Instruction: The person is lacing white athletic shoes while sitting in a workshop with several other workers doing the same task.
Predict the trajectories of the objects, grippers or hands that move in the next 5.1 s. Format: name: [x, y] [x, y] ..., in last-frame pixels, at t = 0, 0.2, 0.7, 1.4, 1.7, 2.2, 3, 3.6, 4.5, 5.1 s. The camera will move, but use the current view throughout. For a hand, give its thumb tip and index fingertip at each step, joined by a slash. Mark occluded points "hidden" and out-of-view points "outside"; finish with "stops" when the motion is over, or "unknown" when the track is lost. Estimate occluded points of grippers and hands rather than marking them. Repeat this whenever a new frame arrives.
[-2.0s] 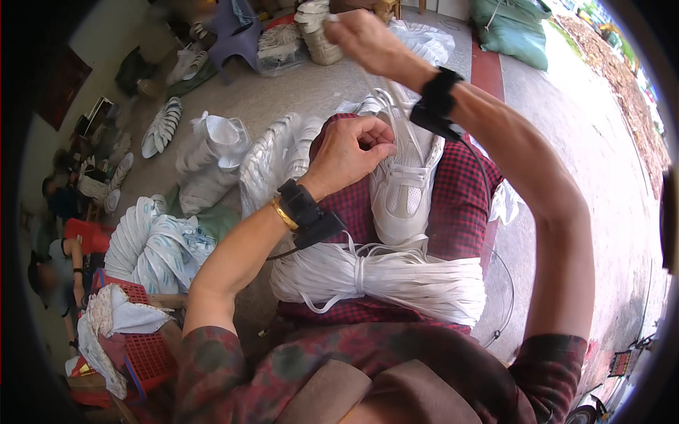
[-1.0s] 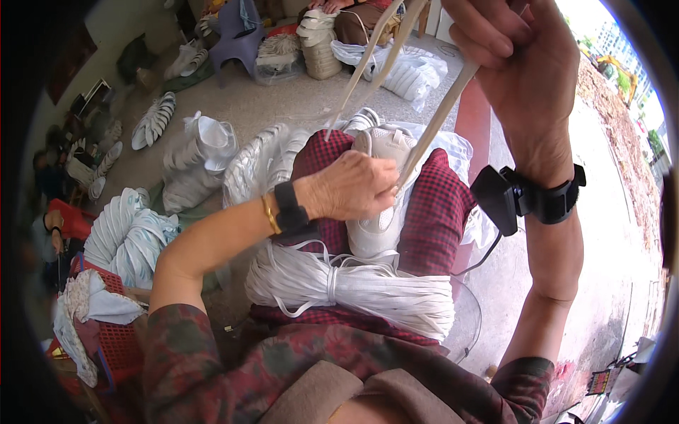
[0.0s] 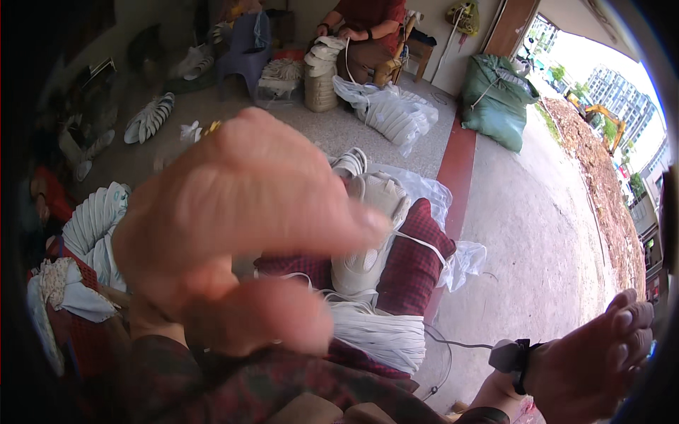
flat white shoelace: [401, 234] [401, 234] [401, 234] [376, 228] [374, 227] [370, 226] [397, 237] [375, 228] stops
left hand: [296, 360]/[337, 221] outside/[415, 381] [518, 382]/[532, 239] [357, 202]/[365, 193] [338, 213]/[354, 204] [273, 172]/[281, 167] [181, 77]/[187, 65] [221, 118]/[230, 103] [343, 215]/[345, 212] [351, 215]/[356, 208]

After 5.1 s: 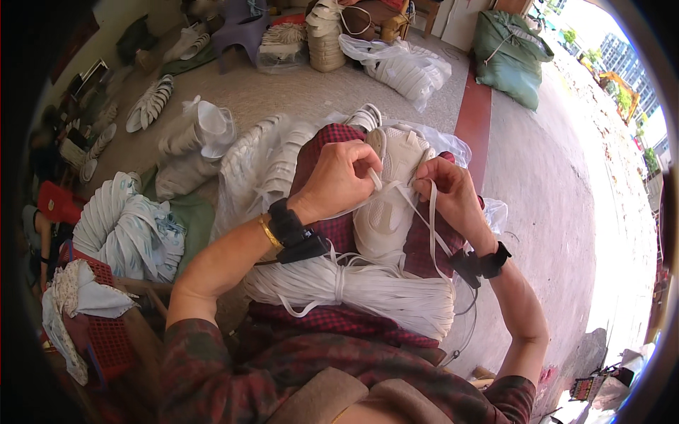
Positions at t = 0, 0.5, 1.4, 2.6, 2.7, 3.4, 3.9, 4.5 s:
flat white shoelace: [394, 185] [387, 188] [393, 188] [394, 171] [392, 171] [403, 174] [397, 181] [401, 185]
left hand: [371, 173]/[376, 165] [372, 166]/[376, 162] [417, 127]/[412, 136] [231, 83]/[234, 85] [243, 93]/[242, 95] [375, 203]/[369, 175] [373, 200]/[370, 163] [375, 201]/[371, 164]
right hand: [417, 187]/[419, 182] [418, 191]/[412, 171] [415, 156]/[412, 159] [547, 168]/[535, 174] [538, 172]/[525, 180] [497, 158]/[505, 179] [433, 215]/[421, 208] [434, 216]/[425, 204]

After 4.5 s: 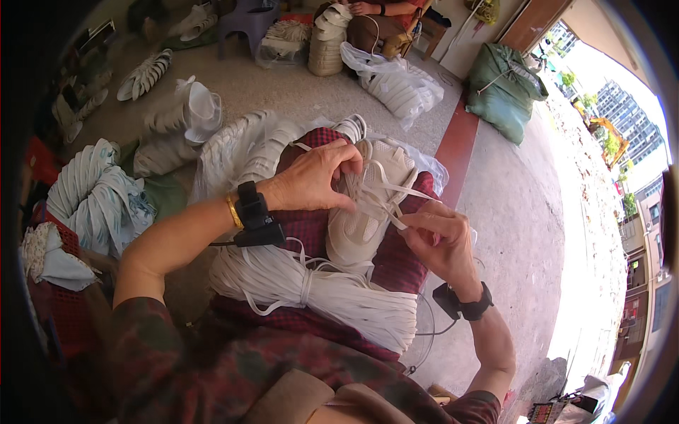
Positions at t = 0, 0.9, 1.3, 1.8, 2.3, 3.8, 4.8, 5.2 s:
flat white shoelace: [382, 197] [365, 179] [366, 180] [373, 189] [371, 187] [391, 189] [371, 186] [374, 191]
left hand: [354, 210]/[355, 173] [251, 93]/[244, 93] [328, 166]/[338, 146] [351, 183]/[341, 181] [334, 170]/[317, 180] [82, 63]/[91, 47] [349, 176]/[352, 168] [350, 177]/[353, 163]
right hand: [410, 232]/[404, 220] [410, 206]/[402, 180] [405, 198]/[401, 185] [405, 187]/[402, 183] [402, 203]/[401, 192] [545, 240]/[546, 228] [398, 198]/[404, 195] [405, 199]/[408, 186]

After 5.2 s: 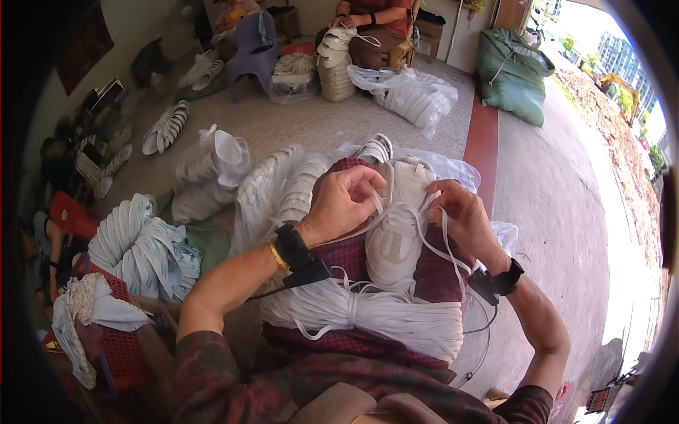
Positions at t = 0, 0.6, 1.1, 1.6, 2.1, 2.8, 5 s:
left hand: [376, 199]/[377, 185] [375, 197]/[394, 184] [375, 198]/[374, 203] [404, 190]/[393, 193] [395, 165]/[407, 167] [384, 193]/[387, 193] [385, 210]/[385, 211]
right hand: [432, 210]/[432, 197] [431, 211]/[427, 197] [437, 214]/[431, 217] [429, 147]/[421, 162] [433, 169]/[419, 173] [432, 199]/[431, 198] [252, 96]/[264, 90]

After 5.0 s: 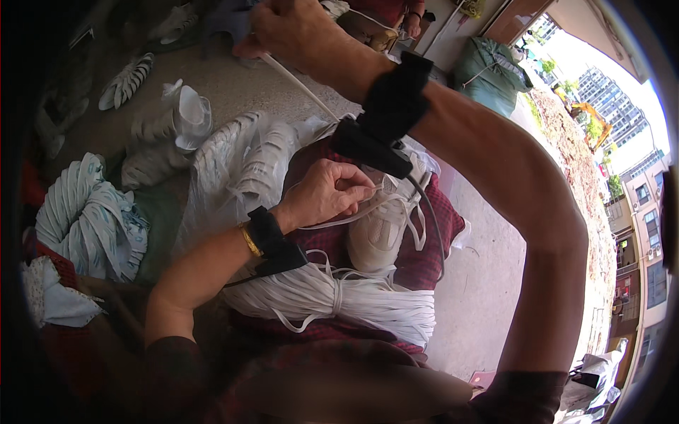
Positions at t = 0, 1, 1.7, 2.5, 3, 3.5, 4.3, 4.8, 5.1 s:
flat white shoelace: [384, 196] [397, 202] [394, 202] [395, 207] [392, 199] [398, 203] [389, 191] [386, 189] [393, 191]
left hand: [370, 194]/[368, 195] [372, 188]/[375, 182] [383, 183]/[392, 175] [385, 175]/[383, 160] [382, 175]/[381, 160] [387, 173]/[383, 161] [346, 210]/[344, 201] [330, 146]/[321, 170] [318, 131]/[317, 158]
right hand: [254, 47]/[267, 43] [403, 192]/[408, 157] [396, 197]/[408, 156] [402, 182]/[398, 165] [419, 185]/[421, 177] [401, 180]/[401, 171] [416, 200]/[416, 199] [419, 190]/[420, 207] [484, 194]/[485, 201]

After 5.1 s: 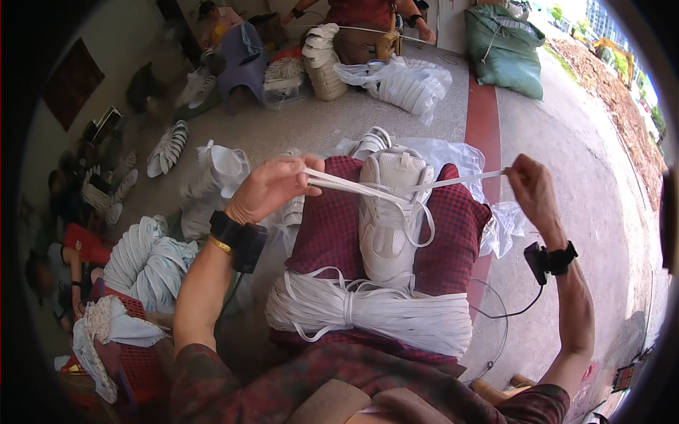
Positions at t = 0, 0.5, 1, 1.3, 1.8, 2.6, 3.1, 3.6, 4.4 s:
flat white shoelace: [393, 196] [408, 194] [390, 196] [374, 188] [377, 190] [387, 203] [393, 202] [388, 202] [407, 201]
left hand: [294, 163]/[304, 186] [363, 189]/[363, 175] [362, 192]/[359, 181] [273, 166]/[273, 164] [288, 174]/[289, 165] [383, 228]/[377, 188] [384, 229]/[377, 189] [386, 227]/[378, 188] [398, 212]/[392, 201]
right hand: [508, 171]/[513, 179] [552, 194]/[557, 189] [422, 185]/[417, 169] [416, 184]/[416, 180] [420, 202]/[416, 194] [414, 205]/[409, 196] [419, 220]/[415, 213] [411, 207]/[408, 200] [431, 208]/[424, 189]

